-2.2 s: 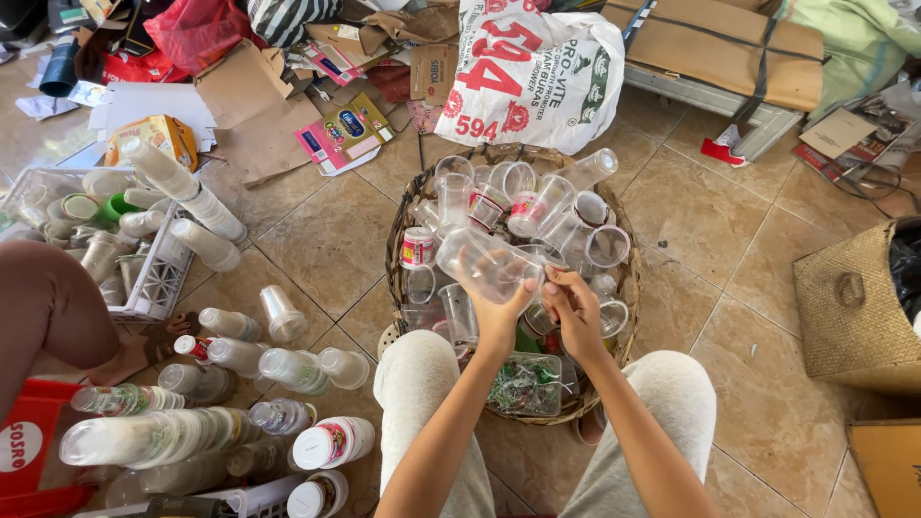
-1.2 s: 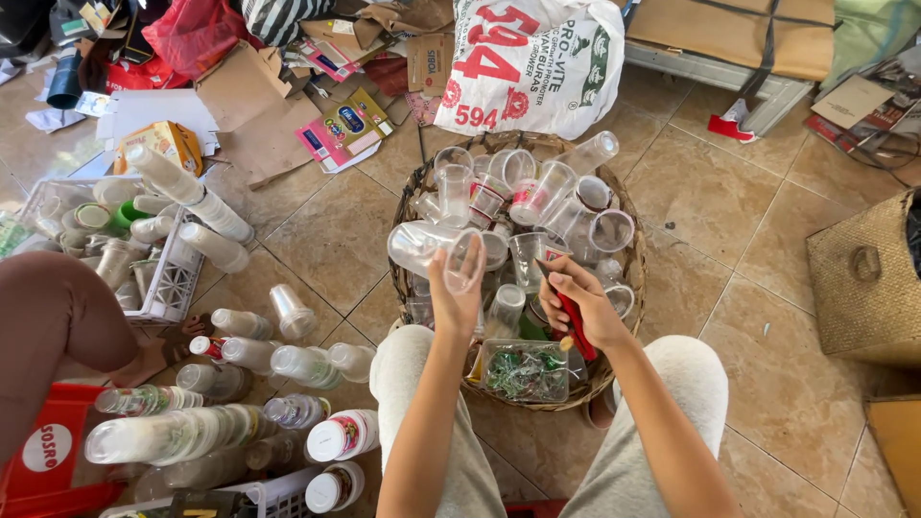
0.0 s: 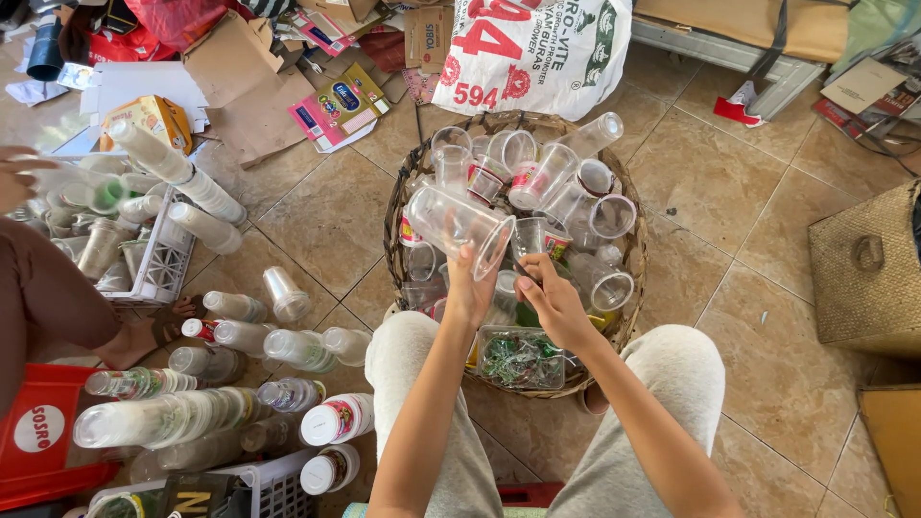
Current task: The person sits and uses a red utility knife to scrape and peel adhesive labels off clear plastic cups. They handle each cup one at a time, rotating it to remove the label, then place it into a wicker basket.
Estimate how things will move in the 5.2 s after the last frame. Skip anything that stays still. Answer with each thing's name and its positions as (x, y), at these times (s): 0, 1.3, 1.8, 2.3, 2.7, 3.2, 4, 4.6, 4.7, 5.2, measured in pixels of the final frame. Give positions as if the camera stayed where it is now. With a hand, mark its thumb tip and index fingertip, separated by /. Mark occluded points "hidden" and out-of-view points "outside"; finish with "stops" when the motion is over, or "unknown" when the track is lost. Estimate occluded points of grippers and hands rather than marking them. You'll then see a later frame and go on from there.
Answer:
clear plastic cup: (460, 227) (453, 232) (437, 236) (440, 233) (430, 240) (447, 241) (497, 244) (489, 245) (483, 244) (491, 248)
red utility knife: (540, 292) hidden hidden hidden outside (674, 400) (561, 308) (582, 297) (576, 293) (575, 286)
left hand: (465, 248)/(449, 216) (444, 233)/(465, 217) (453, 241)/(472, 230) (447, 244)/(450, 233) (436, 242)/(438, 222) (423, 247)/(460, 219) (498, 254)/(477, 220) (526, 259)/(453, 214) (521, 259)/(448, 221) (535, 261)/(460, 218)
right hand: (522, 278)/(516, 276) (409, 394)/(399, 362) (469, 235)/(449, 214) (397, 440)/(367, 384) (566, 452)/(494, 355) (555, 367)/(547, 306) (532, 293)/(526, 282) (551, 286)/(549, 280) (551, 283)/(541, 270) (550, 277)/(549, 246)

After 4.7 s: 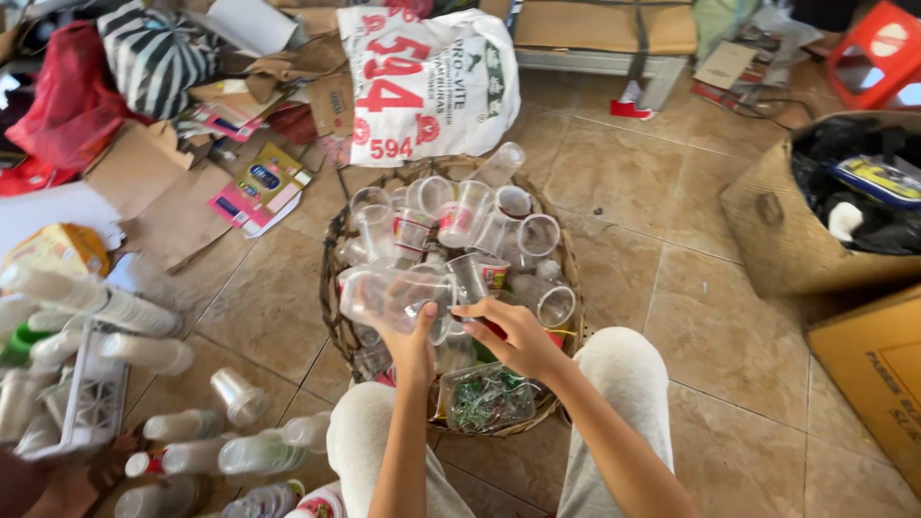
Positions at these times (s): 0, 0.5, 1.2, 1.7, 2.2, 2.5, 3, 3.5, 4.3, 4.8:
clear plastic cup: (399, 298) (403, 303) (400, 307) (416, 297) (441, 295) (450, 293) (429, 292) (409, 276) (378, 292) (365, 315)
red utility knife: (494, 328) (495, 318) (497, 320) (495, 330) (490, 333) (490, 335) (473, 349) (484, 362) (459, 358) (457, 361)
left hand: (439, 305)/(359, 284) (449, 305)/(367, 280) (454, 311)/(380, 285) (409, 299)/(426, 274) (423, 294)/(470, 280) (423, 297)/(460, 286) (419, 300)/(446, 286) (443, 297)/(375, 266) (370, 304)/(355, 269) (344, 327)/(349, 284)
right hand: (467, 325)/(455, 314) (469, 316)/(461, 285) (475, 320)/(459, 287) (462, 325)/(457, 295) (448, 341)/(441, 335) (445, 344)/(451, 347) (437, 341)/(441, 348) (462, 321)/(461, 323) (436, 353)/(434, 361) (427, 358)/(432, 367)

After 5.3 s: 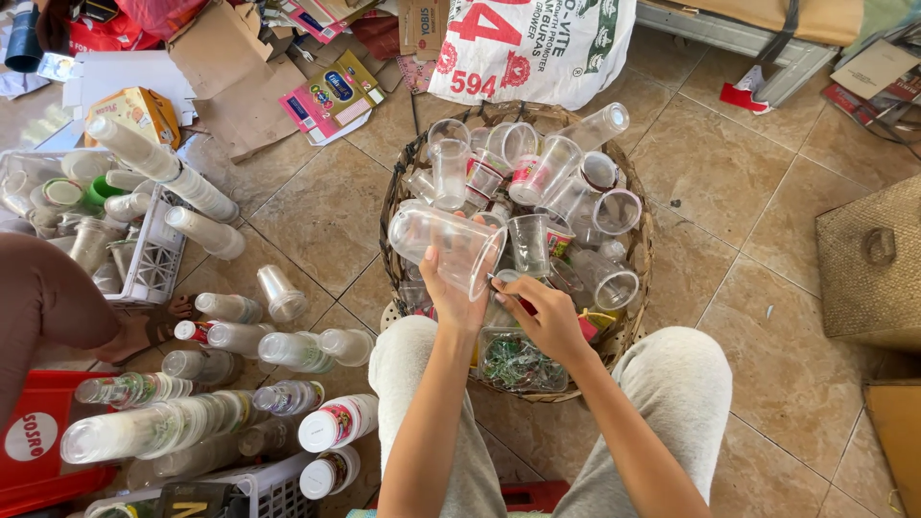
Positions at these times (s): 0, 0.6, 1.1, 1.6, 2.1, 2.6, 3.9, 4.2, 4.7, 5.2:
clear plastic cup: (448, 246) (470, 248) (481, 255) (454, 241) (436, 246) (441, 238) (454, 244) (453, 242) (442, 249) (453, 252)
red utility knife: (540, 309) (578, 295) (589, 288) (558, 305) (507, 325) (522, 315) (551, 301) (549, 313) (558, 305) (567, 299)
left hand: (430, 247)/(441, 215) (458, 234)/(477, 232) (466, 232)/(485, 241) (424, 234)/(455, 213) (413, 246)/(448, 214) (416, 247)/(437, 211) (427, 234)/(463, 213) (426, 237)/(465, 217) (419, 231)/(451, 225) (439, 234)/(459, 234)
right hand: (498, 290)/(498, 295) (526, 274)/(530, 282) (542, 270)/(535, 265) (505, 286)/(500, 272) (483, 330)/(471, 319) (494, 316)/(483, 297) (503, 273)/(501, 276) (494, 295)/(490, 300) (498, 288)/(501, 290) (510, 278)/(506, 268)

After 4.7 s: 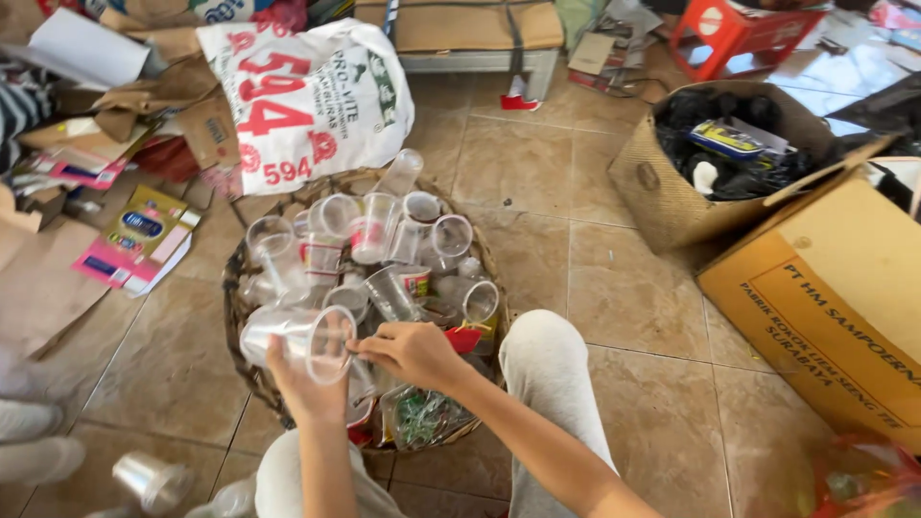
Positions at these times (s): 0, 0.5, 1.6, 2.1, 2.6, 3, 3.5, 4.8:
clear plastic cup: (299, 340) (313, 337) (315, 344) (314, 342) (314, 329) (316, 313) (296, 328) (254, 362)
red utility knife: (424, 342) (432, 333) (432, 343) (436, 343) (431, 330) (399, 347) (401, 354) (440, 348)
left hand: (263, 335)/(301, 312) (288, 328)/(315, 316) (289, 324)/(317, 324) (285, 324)/(318, 319) (281, 317)/(324, 306) (295, 322)/(307, 300) (275, 326)/(290, 303) (223, 351)/(255, 349)
right hand: (361, 355)/(367, 355) (371, 339)/(365, 331) (371, 355)/(376, 355) (377, 358)/(376, 356) (375, 341)/(377, 343) (365, 355)/(355, 349) (355, 358)/(353, 357) (392, 342)/(381, 326)

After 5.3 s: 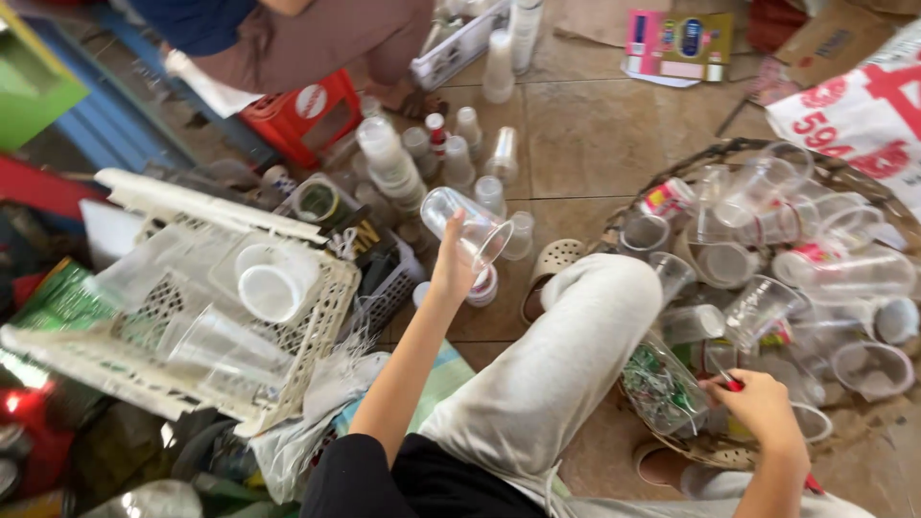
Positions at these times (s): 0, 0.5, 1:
clear plastic cup: (465, 224) (406, 258) (379, 238)
red utility knife: (751, 403) (740, 384) (733, 392)
left hand: (456, 215)/(484, 214) (383, 253)/(410, 242) (392, 246)/(353, 233)
right hand: (706, 390)/(714, 399) (699, 381)/(702, 356) (685, 384)/(700, 354)

